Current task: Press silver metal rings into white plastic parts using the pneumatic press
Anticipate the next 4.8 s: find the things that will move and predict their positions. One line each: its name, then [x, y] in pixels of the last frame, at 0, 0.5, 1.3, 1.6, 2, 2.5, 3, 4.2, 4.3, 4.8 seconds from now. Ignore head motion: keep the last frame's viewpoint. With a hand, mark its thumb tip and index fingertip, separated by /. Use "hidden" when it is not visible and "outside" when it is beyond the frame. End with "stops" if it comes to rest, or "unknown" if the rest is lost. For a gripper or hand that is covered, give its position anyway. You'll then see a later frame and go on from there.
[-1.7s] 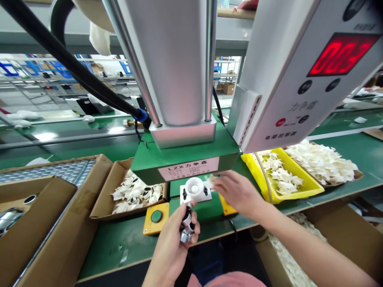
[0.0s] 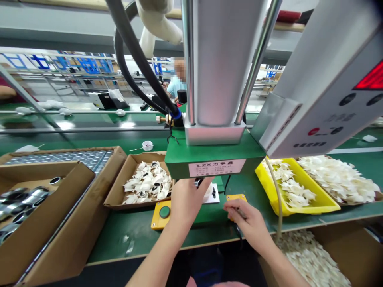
bunch of silver metal rings: [198, 183] [197, 184] [171, 220] [159, 237] [175, 246] [168, 246] [196, 206] [177, 229] [181, 225] [163, 242]
white plastic part: hidden hidden hidden hidden hidden hidden hidden [282, 167] [254, 169] [201, 187]
left hand: [209, 178]/[205, 177] [209, 176]/[207, 178] [165, 222]/[164, 213] [166, 213]/[170, 213] [179, 220]/[185, 222] [167, 222]/[178, 216] [195, 194]/[199, 193] [180, 205]/[184, 205] [183, 205]/[186, 204] [168, 218]/[173, 216]
right hand: [231, 210]/[225, 209] [233, 212]/[227, 213] [238, 213]/[234, 207] [232, 207]/[229, 194] [198, 185]/[197, 189] [151, 182]/[154, 169] [231, 206]/[226, 205] [283, 164]/[282, 165] [261, 175]/[258, 173] [207, 189]/[203, 191]

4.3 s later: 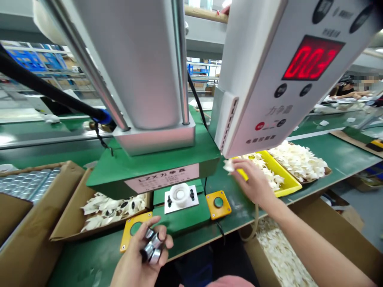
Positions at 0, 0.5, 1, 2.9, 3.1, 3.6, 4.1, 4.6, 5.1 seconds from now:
bunch of silver metal rings: [152, 246] [130, 272] hidden [178, 194] [178, 199] [141, 261] [132, 252] [128, 253] [122, 254]
white plastic part: [230, 167] [178, 194] [181, 197] hidden hidden hidden hidden hidden hidden
white plastic part: hidden hidden hidden hidden [262, 170] [179, 195] [176, 197] [180, 197] [180, 197]
left hand: [153, 221]/[159, 219] [135, 242]/[145, 236] [136, 248]/[140, 239] [180, 175]/[181, 178] [176, 178]/[180, 185] [152, 236]/[148, 224] [145, 238]/[141, 227] [138, 242]/[138, 230] [136, 241]/[135, 225]
right hand: [234, 172]/[232, 170] [181, 197]/[178, 199] [221, 209]/[215, 198] unknown

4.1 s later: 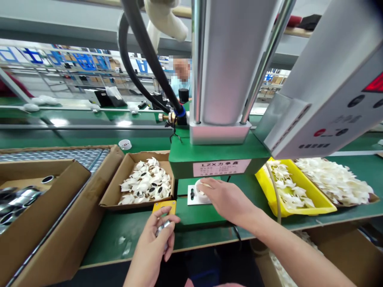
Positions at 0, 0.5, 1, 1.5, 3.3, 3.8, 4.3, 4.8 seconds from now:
bunch of silver metal rings: [163, 228] [160, 227] [158, 226] [165, 240] [180, 190] [174, 225] [166, 237] [153, 229]
white plastic part: [200, 190] [204, 190] [204, 190] [200, 202] hidden hidden hidden hidden
left hand: [175, 218]/[169, 209] [164, 222]/[163, 212] [170, 218]/[166, 206] [171, 218]/[178, 215] [192, 184]/[187, 181] [180, 209]/[176, 206] [172, 213]/[175, 228] [166, 219]/[165, 216]
right hand: [213, 195]/[199, 189] [243, 213]/[237, 205] [235, 208]/[231, 192] [194, 207]/[191, 195] [281, 174]/[281, 172] [216, 192]/[210, 183] [207, 191]/[201, 187] [224, 207]/[222, 189]

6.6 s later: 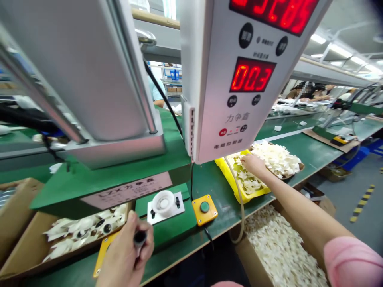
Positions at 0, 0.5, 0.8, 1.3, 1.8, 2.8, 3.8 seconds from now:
bunch of silver metal rings: [139, 239] [156, 197] [160, 199] [106, 268] hidden hidden outside
white plastic part: hidden [238, 159] [214, 180] [163, 203] [165, 206] [165, 206] hidden
left hand: [141, 207]/[147, 223] [161, 189]/[160, 192] [162, 189]/[160, 188] [118, 246]/[113, 238] [112, 252]/[123, 246] [107, 260]/[117, 251] outside/[99, 259]
right hand: [240, 160]/[241, 158] [239, 162]/[241, 163] [219, 184]/[217, 185] [173, 205]/[164, 207] [190, 207]/[178, 201] [208, 220]/[201, 209] unknown

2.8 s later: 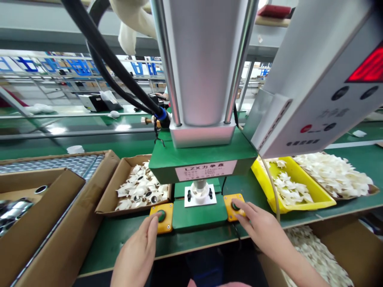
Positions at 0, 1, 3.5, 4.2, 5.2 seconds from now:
white plastic part: hidden hidden [255, 174] [200, 191] [197, 190]
left hand: [157, 221]/[161, 217] [159, 246]/[153, 218] unknown

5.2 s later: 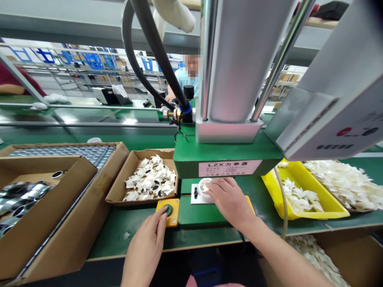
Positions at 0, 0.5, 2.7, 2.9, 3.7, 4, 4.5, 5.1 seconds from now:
right hand: [209, 191]/[206, 187] [207, 189]/[210, 191] [283, 168]/[277, 166] [278, 171]/[279, 175] unknown

